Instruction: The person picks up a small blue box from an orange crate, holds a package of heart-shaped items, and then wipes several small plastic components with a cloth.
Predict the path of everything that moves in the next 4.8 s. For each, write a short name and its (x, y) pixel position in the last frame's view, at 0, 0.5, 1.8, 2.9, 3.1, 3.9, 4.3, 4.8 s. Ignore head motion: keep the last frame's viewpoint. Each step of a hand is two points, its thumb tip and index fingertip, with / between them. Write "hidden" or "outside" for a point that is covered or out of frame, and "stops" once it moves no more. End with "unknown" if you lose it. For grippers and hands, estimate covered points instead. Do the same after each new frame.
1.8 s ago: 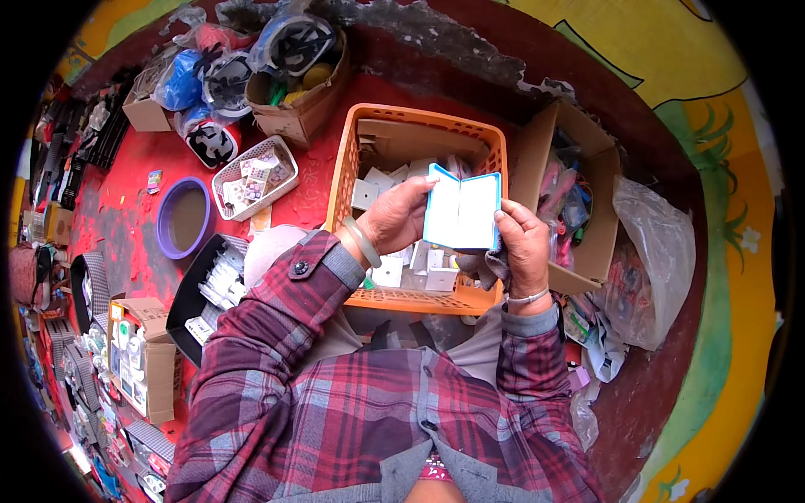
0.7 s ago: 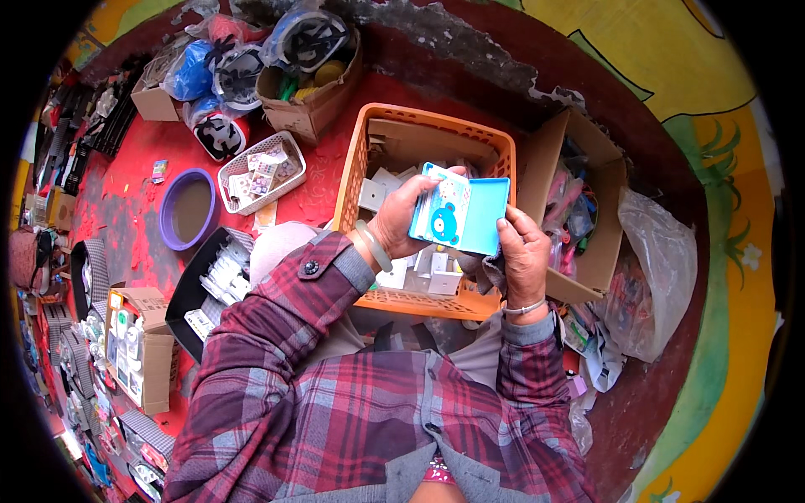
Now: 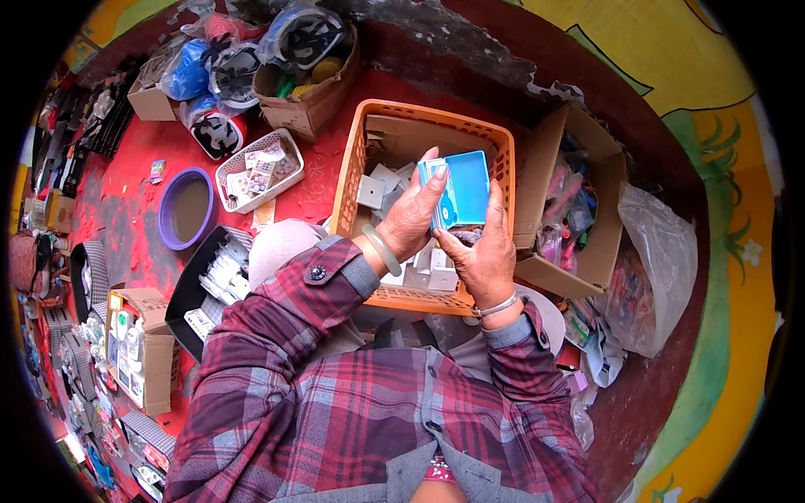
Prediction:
small blue notebook case: (455, 191) (459, 191) (439, 190) (461, 214) (460, 215) (471, 214) (460, 216) (240, 201)
grey wiping cloth: (467, 236) (472, 238) hidden (485, 262) (484, 262) (480, 269) (468, 269) (468, 267)
left hand: (440, 169)/(439, 155) (434, 169)/(442, 153) (411, 151)/(439, 147) (461, 218)/(464, 200) (459, 218)/(460, 204) (447, 223)/(462, 199) (431, 225)/(435, 214) (223, 211)/(224, 205)
right hand: (441, 230)/(499, 179) (448, 229)/(500, 181) (435, 235)/(456, 189) (481, 232)/(477, 218) (479, 231)/(476, 218) (481, 241)/(483, 219) (470, 244)/(470, 219) (485, 217)/(473, 218)

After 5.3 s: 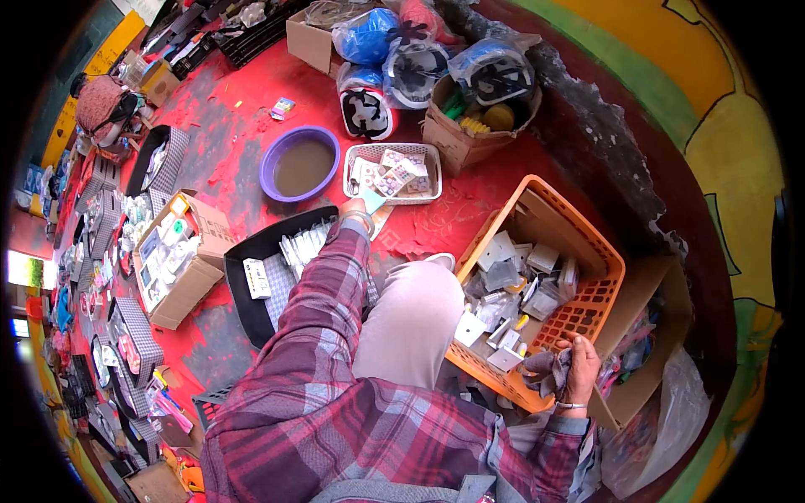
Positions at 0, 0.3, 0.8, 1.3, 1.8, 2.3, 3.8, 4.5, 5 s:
small blue notebook case: (371, 200) (394, 178) (413, 159) stops
clear pack of heart-shaped candles: hidden hidden hidden hidden (372, 173) (361, 176) (614, 317) (623, 320) (617, 335)
grey wiping cloth: (547, 370) (544, 363) (541, 365) (532, 366) (528, 362) (530, 361) (596, 374) (613, 369) hidden
left hand: (357, 200)/(357, 198) (382, 178)/(381, 176) (357, 192)/(357, 190) (370, 199)/(367, 197) (373, 182)/(366, 187) (351, 175)/(347, 172) (611, 308)/(615, 297) (605, 323)/(619, 299) (599, 334)/(628, 316)
right hand: (578, 338)/(568, 334) (571, 333)/(562, 332) (563, 334)/(555, 334) (553, 336)/(545, 338) (548, 332)/(539, 335) (548, 333)/(540, 334) (631, 336)/(621, 324) (621, 350)/(625, 332) (631, 345)/(649, 341)

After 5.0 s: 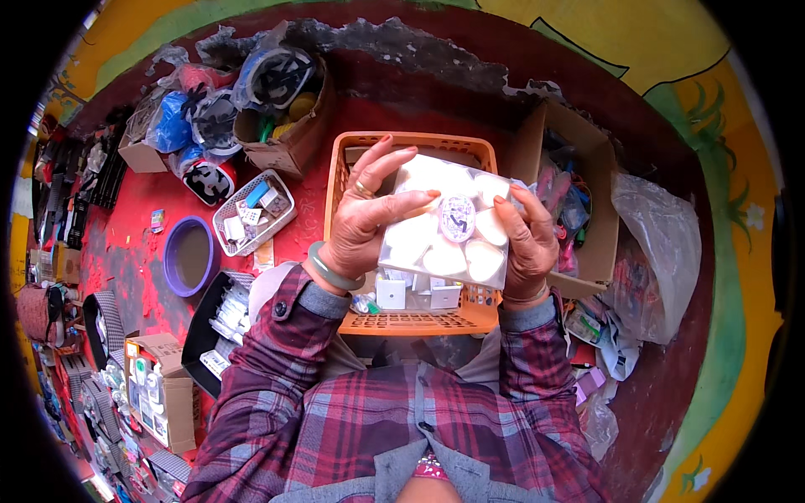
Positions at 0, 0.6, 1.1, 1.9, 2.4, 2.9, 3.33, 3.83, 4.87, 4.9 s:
clear pack of heart-shaped candles: (448, 221) (463, 226) (456, 221) (466, 232) (458, 186) (449, 189) (446, 192) (431, 195) (445, 194) (445, 194)
grey wiping cloth: hidden hidden hidden hidden (480, 248) (474, 262) (471, 269) (457, 278) stops
left hand: (428, 234)/(432, 197) (434, 230)/(408, 165) (429, 222)/(423, 185) (419, 234)/(409, 235) (424, 214)/(422, 184) (391, 172)/(418, 168) (396, 173)/(431, 169) (384, 181)/(436, 172) (400, 193)/(439, 170) (399, 193)/(439, 169)
right hand: (488, 217)/(497, 200) (504, 224)/(511, 208) (493, 219)/(502, 198) (499, 217)/(515, 194) (482, 213)/(479, 200) (488, 205)/(474, 200) (489, 200)/(466, 204) (473, 202)/(450, 208) (482, 199)/(454, 204) (482, 199)/(454, 204)

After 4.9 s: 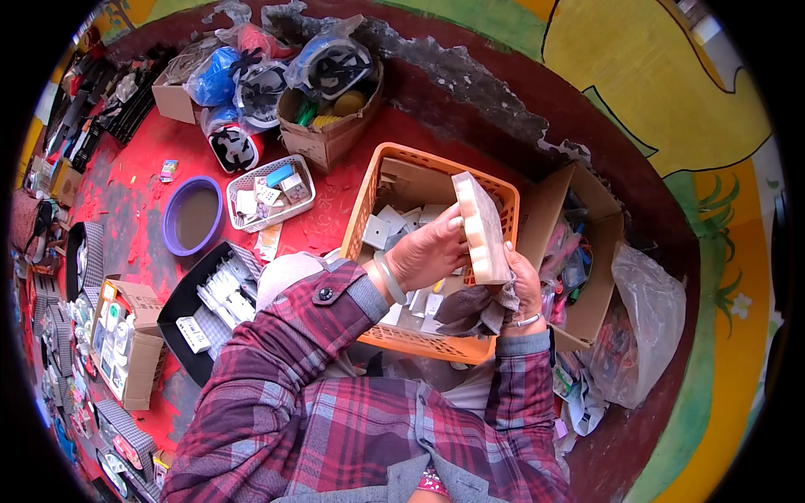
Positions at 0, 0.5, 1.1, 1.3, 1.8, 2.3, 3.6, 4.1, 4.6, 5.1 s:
clear pack of heart-shaped candles: (482, 229) (480, 226) (277, 160) (256, 206) (261, 200) stops
grey wiping cloth: (475, 308) (478, 306) (469, 303) (463, 310) (455, 323) (515, 269) (558, 288) (553, 302) (564, 288) (560, 265)
blue and grey item in a clear plastic bag: hidden hidden (398, 246) (398, 246) (398, 246) (398, 246) (398, 246) (406, 240) (420, 212) (487, 246)
left hand: (455, 218)/(486, 205) (453, 213)/(485, 211) (270, 169)/(277, 155) (249, 212)/(247, 206) (256, 212)/(258, 214) (271, 132)/(278, 134) (384, 232)/(380, 228) (396, 258)/(400, 241) (413, 216)/(415, 203) (472, 251)/(483, 222)
right hand: (511, 242)/(484, 240) (510, 242)/(487, 241) (478, 246)/(464, 251) (471, 258)/(460, 263) (464, 275)/(454, 282) (566, 255)/(562, 224) (533, 275)/(542, 249) (584, 289)/(553, 265) (551, 281)/(555, 249) (557, 268)/(559, 239)

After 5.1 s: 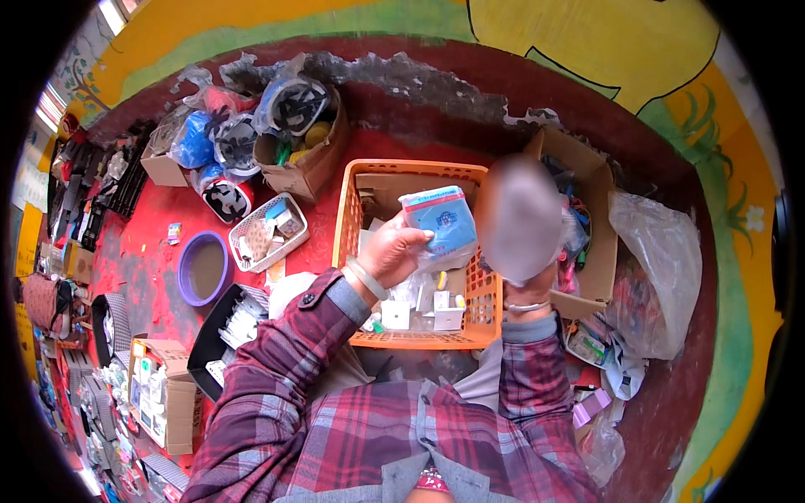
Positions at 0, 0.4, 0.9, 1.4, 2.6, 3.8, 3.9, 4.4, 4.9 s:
grey wiping cloth: (525, 224) (424, 227) (510, 214) (438, 206) (490, 216) (424, 233) (428, 237) (501, 216) (443, 257)
blue and grey item in a clear plastic bag: (440, 224) (442, 226) (445, 228) hidden (457, 214) hidden hidden (438, 255) (422, 282)
left hand: (433, 233)/(441, 205) (436, 241)/(447, 218) (429, 239)/(441, 211) (413, 218)/(432, 211) (409, 208)/(414, 203) (436, 269)/(451, 246) (437, 282)/(458, 261) (419, 275)/(449, 246) (439, 265)/(451, 259)
right hand: (521, 227)/(516, 198) (439, 228)/(437, 199) (530, 193)/(510, 189) (423, 234)/(434, 196) (478, 212)/(485, 196) (421, 253)/(416, 221) (427, 248)/(425, 222) (514, 199)/(488, 193) (434, 244)/(427, 239)

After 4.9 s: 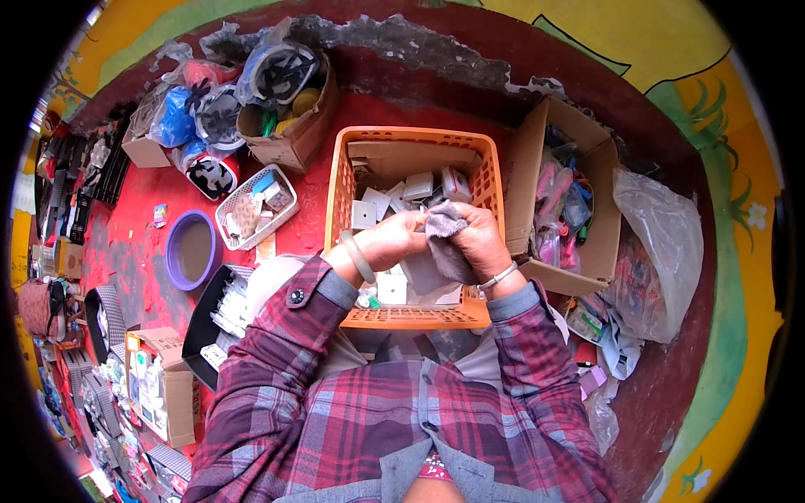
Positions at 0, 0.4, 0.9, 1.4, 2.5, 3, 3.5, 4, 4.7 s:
grey wiping cloth: (447, 236) (466, 217) (479, 221) (440, 235) (442, 231) (456, 233) (476, 237) (465, 218) (481, 209)
blue and grey item in a clear plastic bag: (425, 267) (435, 232) (441, 231) (425, 274) (429, 265) (421, 226) (415, 226) (403, 209) (444, 227)
left hand: (442, 245)/(455, 238) (437, 206)/(446, 203) (430, 197)/(440, 206) (436, 219)/(450, 224) (433, 209)/(435, 213) (408, 183)/(403, 200) (383, 165)/(384, 184) (365, 157)/(377, 179) (430, 198)/(439, 200)
right hand: (437, 222)/(429, 217) (466, 194)/(463, 188) (494, 186)/(483, 186) (431, 237)/(427, 213) (435, 233)/(434, 222) (443, 243)/(446, 228) (470, 226)/(467, 223) (461, 215)/(453, 180) (487, 189)/(472, 186)

